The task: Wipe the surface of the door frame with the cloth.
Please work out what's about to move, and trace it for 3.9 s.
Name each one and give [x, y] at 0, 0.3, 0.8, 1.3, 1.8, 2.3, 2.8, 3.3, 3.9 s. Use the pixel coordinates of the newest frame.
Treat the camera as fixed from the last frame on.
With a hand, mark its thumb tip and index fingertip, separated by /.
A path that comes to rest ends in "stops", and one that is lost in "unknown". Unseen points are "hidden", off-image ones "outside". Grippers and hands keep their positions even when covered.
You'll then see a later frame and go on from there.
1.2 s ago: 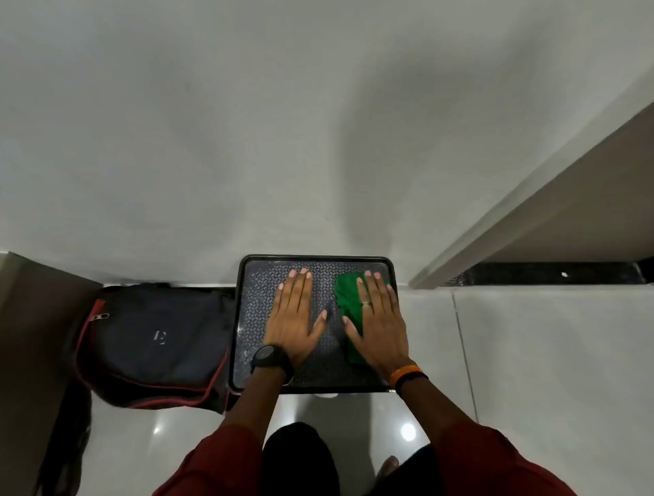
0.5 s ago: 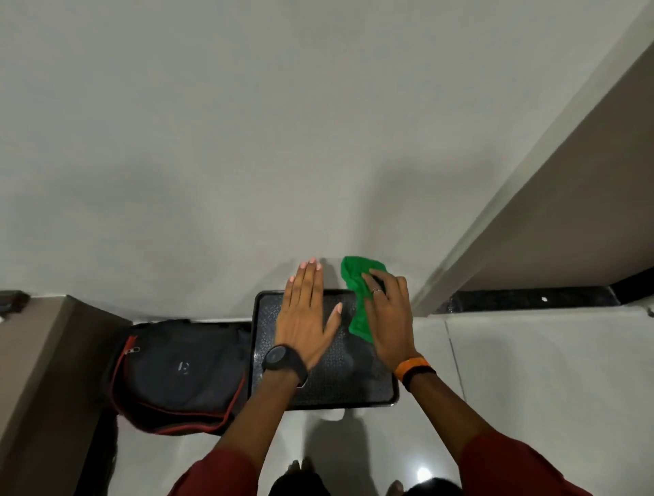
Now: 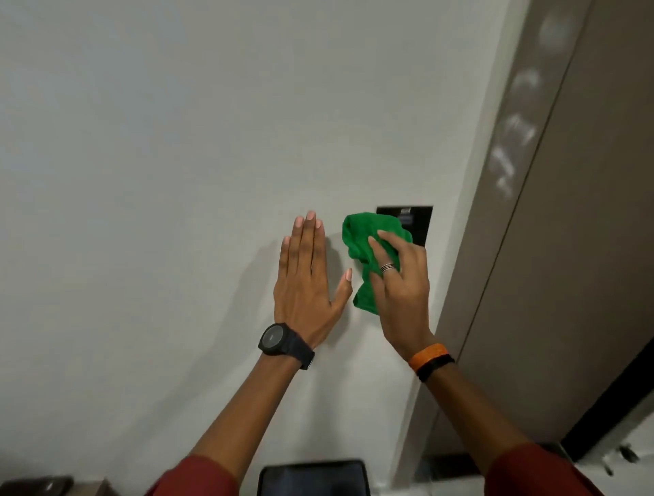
green cloth: [374, 256] [471, 85] [552, 32] [543, 63] [552, 54] [498, 212] [551, 44] [563, 15] [494, 210]
left hand: [346, 265]/[311, 220] [427, 109]/[390, 39] [456, 73]/[444, 7] [457, 75]/[448, 10] [459, 77]/[452, 11] [456, 78]/[450, 15] [454, 81]/[449, 17] [452, 85]/[447, 21] [413, 206]/[404, 155]
right hand: [380, 264]/[379, 244] [475, 100]/[485, 53] [505, 36]/outside [498, 70]/[557, 3] [505, 58]/outside [456, 217]/[501, 175] [500, 61]/outside [506, 31]/outside [479, 198]/[484, 186]

